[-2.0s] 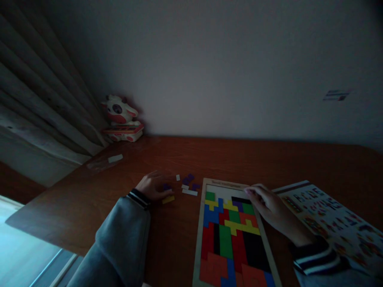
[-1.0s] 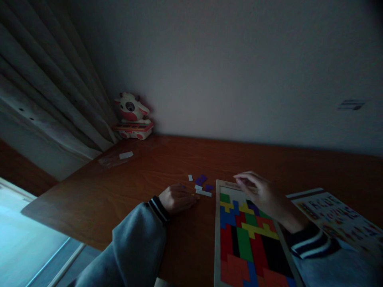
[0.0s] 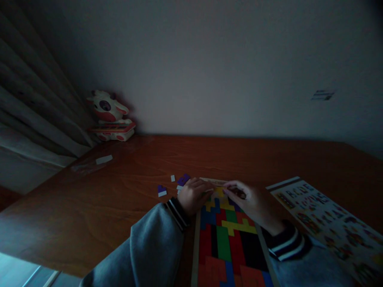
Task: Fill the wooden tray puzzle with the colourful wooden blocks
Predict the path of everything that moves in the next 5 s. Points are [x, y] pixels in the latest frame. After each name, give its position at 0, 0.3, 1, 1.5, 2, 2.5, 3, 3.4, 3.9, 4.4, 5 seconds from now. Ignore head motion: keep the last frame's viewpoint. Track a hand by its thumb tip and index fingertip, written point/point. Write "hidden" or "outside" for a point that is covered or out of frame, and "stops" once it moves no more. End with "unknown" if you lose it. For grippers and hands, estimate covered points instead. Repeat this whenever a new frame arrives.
left hand: [213, 192]/[217, 188] [210, 193]/[217, 191] [209, 196]/[215, 192] [209, 196]/[215, 194] [210, 197]/[215, 194] [210, 197]/[216, 195] [204, 191]/[209, 188] [190, 185]/[186, 178] [194, 188]/[196, 185] [194, 187]/[196, 183] [191, 188]/[194, 187]

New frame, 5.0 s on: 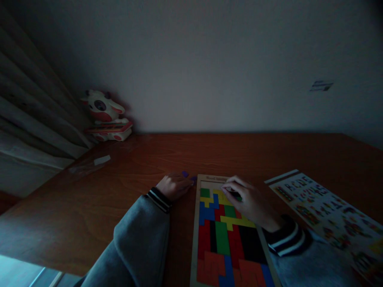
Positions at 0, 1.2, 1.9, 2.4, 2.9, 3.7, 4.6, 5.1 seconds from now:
purple T-shaped block: [160, 186] [160, 186] [160, 186] [160, 186] [160, 186] [160, 186] [165, 185] [168, 185]
left hand: [189, 185]/[193, 184] [202, 200]/[214, 197] [204, 201]/[216, 195] [203, 203]/[214, 198] [205, 205]/[216, 201] [199, 195]/[207, 191] [168, 180]/[160, 188] [175, 184]/[168, 184]
right hand: [226, 190]/[222, 191] [226, 190]/[221, 190] [223, 194]/[219, 189] [223, 194]/[219, 190] [222, 195]/[219, 191] [228, 185]/[224, 180] [225, 189]/[221, 185] [225, 189]/[222, 185]

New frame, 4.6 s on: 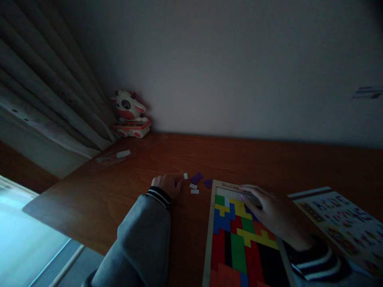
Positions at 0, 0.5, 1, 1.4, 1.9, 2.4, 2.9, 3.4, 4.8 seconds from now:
purple T-shaped block: [180, 184] [183, 184] [185, 173] hidden hidden hidden hidden hidden hidden
purple zigzag block: [196, 178] [196, 178] [196, 178] [196, 178] [197, 178] [197, 177] [197, 177] [198, 174] [254, 190]
small purple block: [208, 183] [208, 183] [208, 183] [208, 183] [208, 182] [206, 179] [206, 175] [203, 173] hidden
left hand: [183, 179]/[174, 186] [189, 184]/[182, 183] [184, 172]/[181, 176] [193, 175]/[188, 178] [197, 183]/[197, 180] [197, 183]/[197, 180] [196, 180]/[196, 178] [191, 177]/[194, 173] [219, 183]/[224, 185]
right hand: [242, 196]/[238, 191] [243, 197]/[239, 191] [243, 197]/[239, 192] [243, 197]/[239, 191] [208, 185]/[207, 181] [207, 184]/[202, 178] [204, 179]/[200, 172] [197, 181]/[195, 172] [252, 192]/[247, 191]

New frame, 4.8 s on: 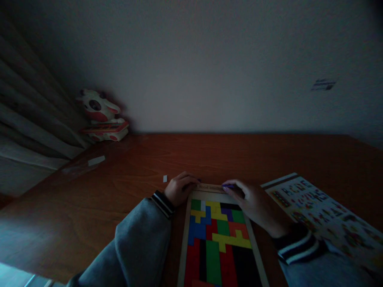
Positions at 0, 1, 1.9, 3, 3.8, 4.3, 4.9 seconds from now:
purple zigzag block: [229, 186] [235, 185] [241, 192] [246, 187] [237, 185] [230, 195] [226, 197]
small purple block: hidden [229, 189] [234, 197] [234, 197] [234, 197] hidden hidden
left hand: [196, 183]/[201, 183] [202, 191]/[204, 186] [203, 193]/[206, 190] [202, 193]/[207, 193] stops
right hand: [227, 188]/[223, 187] [231, 188]/[228, 182] [236, 195]/[233, 192] [236, 188]/[235, 182] [234, 189]/[233, 184] [231, 193]/[227, 190] [229, 199]/[224, 198]

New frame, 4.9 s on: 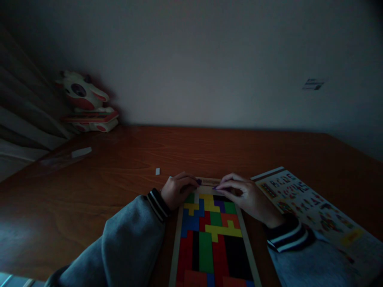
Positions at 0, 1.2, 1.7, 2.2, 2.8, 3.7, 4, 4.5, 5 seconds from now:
left hand: [195, 185]/[199, 187] [194, 185]/[199, 188] [202, 190]/[204, 186] stops
right hand: [220, 191]/[216, 190] [221, 188]/[224, 180] [214, 189]/[211, 186] [225, 178]/[223, 174] [223, 180]/[223, 175] [226, 178]/[225, 170] [226, 177]/[224, 172] [226, 178]/[223, 174] [226, 179]/[223, 176]

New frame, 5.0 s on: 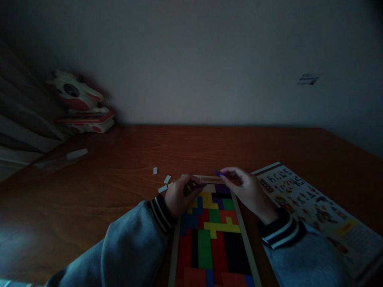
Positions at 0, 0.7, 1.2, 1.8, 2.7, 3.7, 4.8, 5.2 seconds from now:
purple T-shaped block: [200, 185] [200, 185] [200, 185] [200, 185] [202, 187] [205, 185] [209, 187] [213, 188]
left hand: [201, 189]/[200, 185] [200, 188]/[200, 185] [200, 188]/[199, 185] [200, 188]/[200, 185] [200, 189]/[200, 186] [199, 186]/[202, 181] [196, 202]/[212, 192] [201, 206]/[219, 196]
right hand: [223, 176]/[220, 173] [222, 176]/[220, 173] [222, 175]/[221, 172] [222, 177]/[219, 172] [211, 200]/[205, 191] [217, 186]/[213, 183] [217, 188]/[211, 183] [220, 181]/[213, 180]

